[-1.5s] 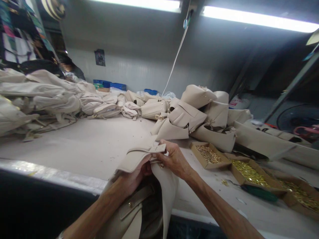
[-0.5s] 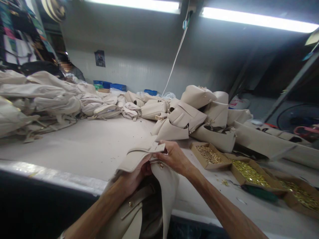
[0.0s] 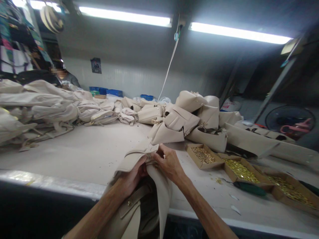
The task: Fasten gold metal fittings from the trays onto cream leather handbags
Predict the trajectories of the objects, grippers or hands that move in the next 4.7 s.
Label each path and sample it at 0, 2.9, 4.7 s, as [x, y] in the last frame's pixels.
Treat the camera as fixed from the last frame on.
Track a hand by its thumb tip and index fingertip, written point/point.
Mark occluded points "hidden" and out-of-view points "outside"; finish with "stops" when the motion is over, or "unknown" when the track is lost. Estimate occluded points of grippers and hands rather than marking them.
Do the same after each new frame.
cream leather handbag: [142, 189] [171, 91] [177, 95]
cream fabric pouch: [128, 116] [128, 116] [118, 118]
left hand: [150, 155]/[150, 155] [103, 136]/[105, 140] [92, 131]/[86, 127]
right hand: [151, 154]/[153, 157] [167, 81]/[174, 83] [117, 126]/[116, 124]

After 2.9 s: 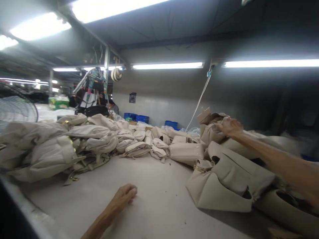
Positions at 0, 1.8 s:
cream leather handbag: [224, 135] [234, 140]
cream fabric pouch: [159, 149] [152, 155]
left hand: [139, 188]/[138, 192] [127, 176]/[122, 169]
right hand: [216, 122]/[224, 124] [148, 165]/[147, 162]

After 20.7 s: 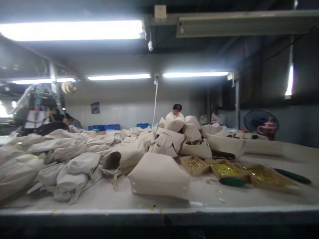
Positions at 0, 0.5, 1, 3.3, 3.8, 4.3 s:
cream leather handbag: [159, 176] [159, 176] [150, 165] [144, 157] stops
cream leather handbag: hidden hidden hidden [154, 188] [157, 189] [161, 190]

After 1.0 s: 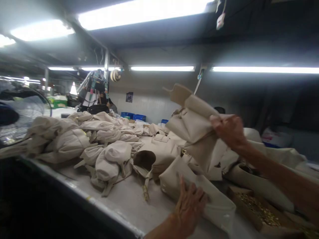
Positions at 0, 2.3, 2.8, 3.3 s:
cream leather handbag: [197, 193] [200, 187] stops
cream leather handbag: hidden [202, 235] outside outside

